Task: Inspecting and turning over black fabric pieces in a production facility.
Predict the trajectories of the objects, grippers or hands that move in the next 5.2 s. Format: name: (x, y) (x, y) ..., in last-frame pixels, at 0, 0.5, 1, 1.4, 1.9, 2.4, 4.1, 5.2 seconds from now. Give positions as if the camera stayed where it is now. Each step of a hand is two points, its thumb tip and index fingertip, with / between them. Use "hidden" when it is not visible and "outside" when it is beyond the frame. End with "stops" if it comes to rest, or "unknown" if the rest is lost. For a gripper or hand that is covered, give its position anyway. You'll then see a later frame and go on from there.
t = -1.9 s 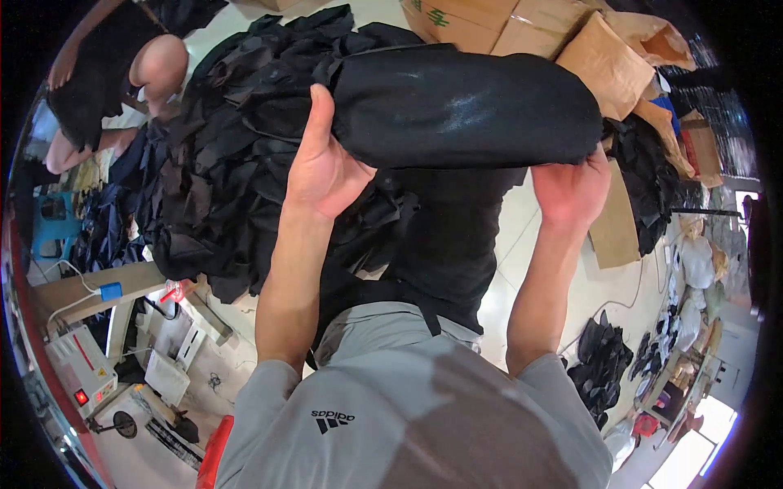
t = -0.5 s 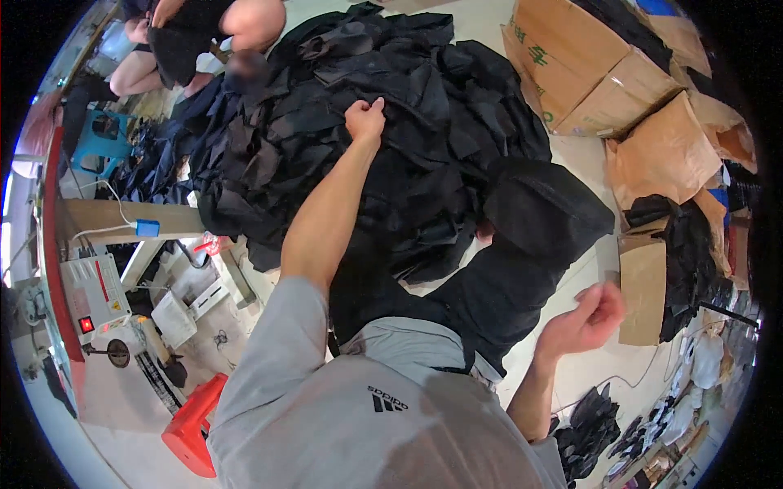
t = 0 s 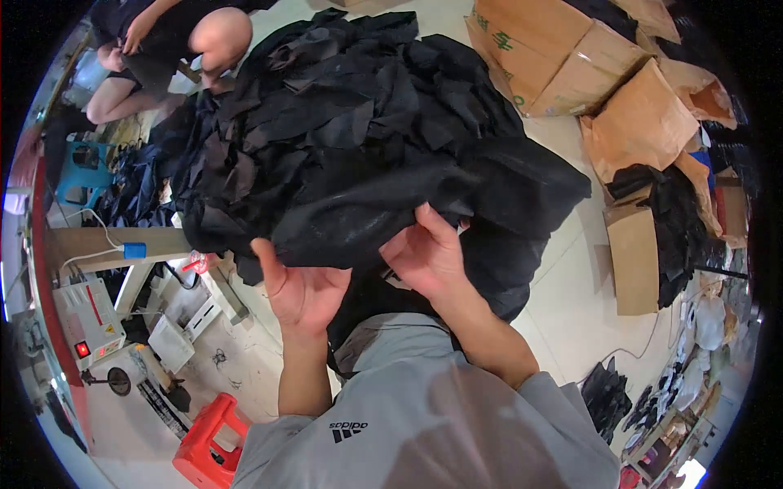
black fabric piece: (361, 218) (558, 165) (541, 198) (528, 191) (520, 181) (520, 181) hidden hidden
black fabric piece: hidden hidden hidden hidden (318, 104) (342, 220) (542, 183) (519, 191)
left hand: (251, 238)/(303, 190) (339, 117)/(420, 87) (458, 194)/(458, 177) (479, 215)/(468, 206) (315, 102)/(307, 106) (327, 263)/(335, 245) (440, 154)/(460, 145) (446, 179)/(429, 161)
right hand: (427, 202)/(398, 178) (649, 223)/(644, 203) (591, 230)/(567, 212) (578, 208)/(566, 197) (579, 245)/(584, 243) (407, 188)/(376, 192) (615, 197)/(606, 178) (567, 210)/(554, 209)

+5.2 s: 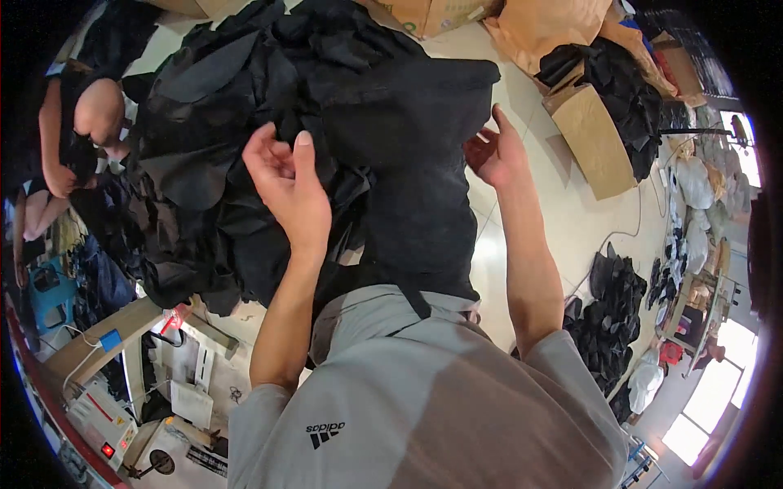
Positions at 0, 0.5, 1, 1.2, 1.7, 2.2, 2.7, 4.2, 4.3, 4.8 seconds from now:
black fabric piece: (410, 110) (437, 117) (390, 110) (390, 110) (390, 110) hidden hidden hidden hidden hidden
black fabric piece: hidden (166, 186) (154, 171) (172, 166) (130, 253) (126, 175) (426, 102) (95, 336) stops
black fabric piece: hidden hidden hidden hidden hidden hidden hidden (274, 260) (307, 284) (302, 306)
left hand: (320, 135)/(298, 126) (448, 115)/(420, 74) (179, 111)/(184, 138) (188, 117)/(192, 128) (172, 228)/(174, 195) (138, 165)/(164, 115) (339, 112)/(366, 106) (240, 292)/(230, 272) (264, 288)/(261, 269) (277, 251)/(261, 241)
right hand: (490, 110)/(476, 116) (490, 131)/(474, 122) (522, 161)/(520, 156) (398, 203)/(398, 196) (282, 130)/(241, 149) outside/(366, 10) (542, 75)/(513, 65) (292, 200)/(278, 240) (299, 213)/(285, 245) (314, 322)/(311, 305)

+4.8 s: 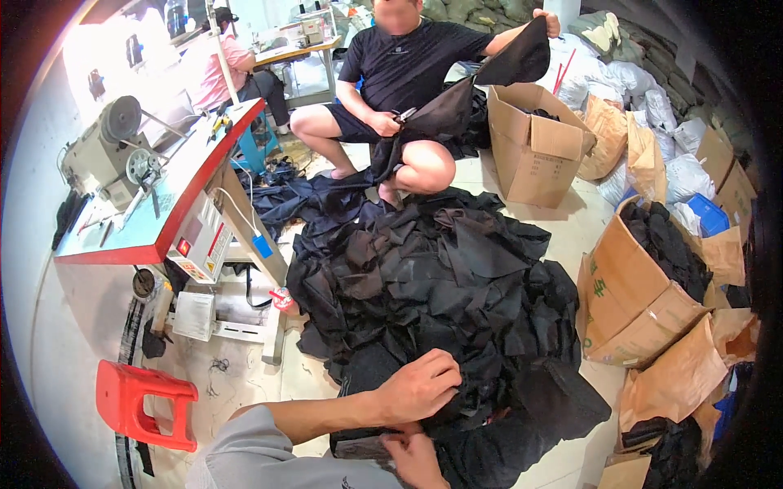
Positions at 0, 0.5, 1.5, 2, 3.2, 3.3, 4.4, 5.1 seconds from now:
black fabric piece: (410, 425) (468, 399) (511, 350) (489, 336) (560, 354) (569, 357) (559, 394) (559, 394)
left hand: (448, 396)/(456, 386) (464, 419)/(483, 405) (434, 315)/(461, 312) (426, 349)/(481, 367) (464, 300)/(495, 297) (473, 294)/(505, 291) (480, 329)/(474, 328) (436, 247)/(439, 244)
right hand: (391, 437)/(397, 428) (427, 409)/(443, 396) (592, 395)/(583, 364) (554, 351)/(547, 329) (628, 381)/(622, 362) (640, 388)/(638, 370) (579, 451)/(577, 441) (447, 384)/(463, 372)

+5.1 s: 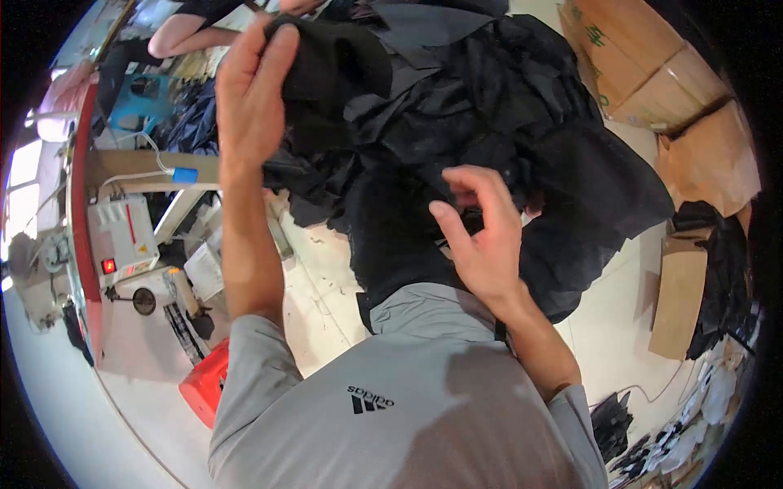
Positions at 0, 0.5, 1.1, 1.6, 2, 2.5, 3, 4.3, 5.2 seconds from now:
black fabric piece: (333, 67) (463, 163) (648, 199) (680, 231) (641, 188) (629, 185) (666, 197) (640, 219) (633, 200)
right hand: (439, 206)/(455, 179) (378, 255)/(377, 190) (657, 235)/(653, 225) (674, 264)/(661, 228) (666, 220)/(656, 206) (653, 223)/(647, 216) (657, 179)/(640, 165) (642, 235)/(626, 211) (648, 225)/(624, 205)

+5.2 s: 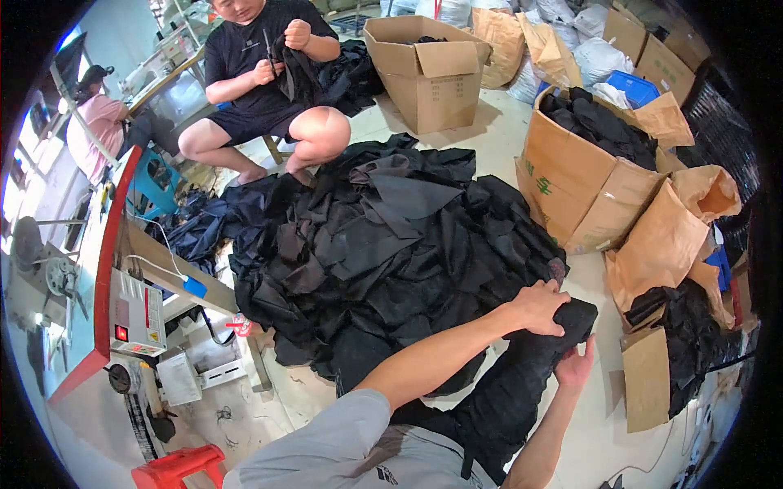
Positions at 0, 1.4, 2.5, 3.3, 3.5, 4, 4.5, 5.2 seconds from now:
black fabric piece: (570, 320) (596, 291) (589, 388) (560, 333) (560, 333) (560, 333) (560, 333) hidden
black fabric piece: hidden hidden hidden (359, 248) (365, 240) (375, 291) (489, 291) (612, 325)
left hand: (556, 333)/(563, 298) (569, 339)/(576, 293) (570, 394)/(601, 370) (443, 252)/(437, 236) (353, 227)/(341, 222) (386, 328)/(372, 308) (414, 329)/(468, 339) (540, 244)/(574, 256)
right hand: (593, 333)/(571, 326) (603, 316)/(593, 303) (578, 373)/(578, 360) (618, 394)/(613, 392) (629, 399)/(631, 396) (441, 294)/(396, 294) (506, 299)/(487, 280) (658, 388)/(662, 362)

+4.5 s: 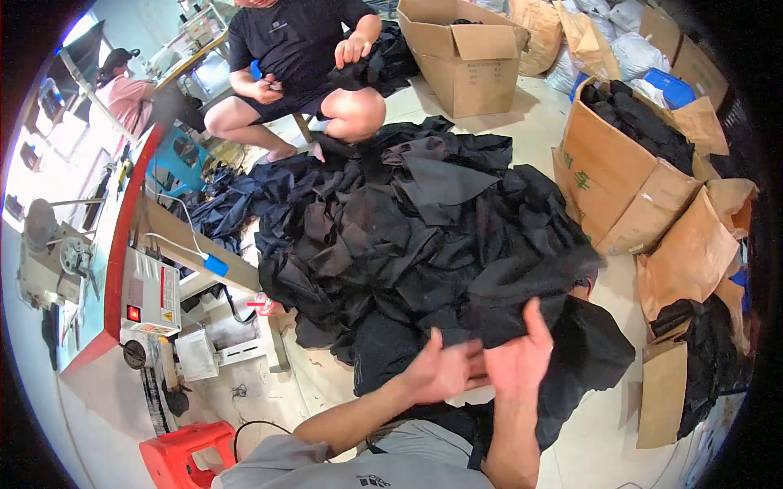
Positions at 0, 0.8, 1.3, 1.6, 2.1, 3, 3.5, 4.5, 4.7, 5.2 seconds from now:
black fabric piece: (526, 291) (645, 340) (592, 343) (589, 345) (592, 330) hidden hidden hidden hidden hidden
black fabric piece: hidden hidden hidden (434, 198) (454, 215) (573, 293) (592, 339) stops
dark grey curved fabric piece: (447, 185) (447, 185) (447, 185) (447, 185) (447, 185) (447, 185) (447, 185) (447, 185) (464, 182) (473, 190)
left hand: (442, 324)/(497, 338) (583, 244)/(616, 260) (561, 292)/(571, 298) (542, 298)/(542, 303) (467, 224)/(471, 219) (497, 235)/(539, 236) (555, 296)/(559, 299) (428, 194)/(423, 198) (439, 199)/(440, 186) (454, 188)/(455, 176)
right hand: (542, 300)/(524, 277) (677, 411)/(684, 384) (633, 379)/(632, 367) (622, 381)/(616, 372) (605, 400)/(607, 389) (648, 322)/(636, 301) (643, 370)/(640, 358) (604, 409)/(606, 406) (546, 396)/(550, 393) (490, 354)/(519, 324)

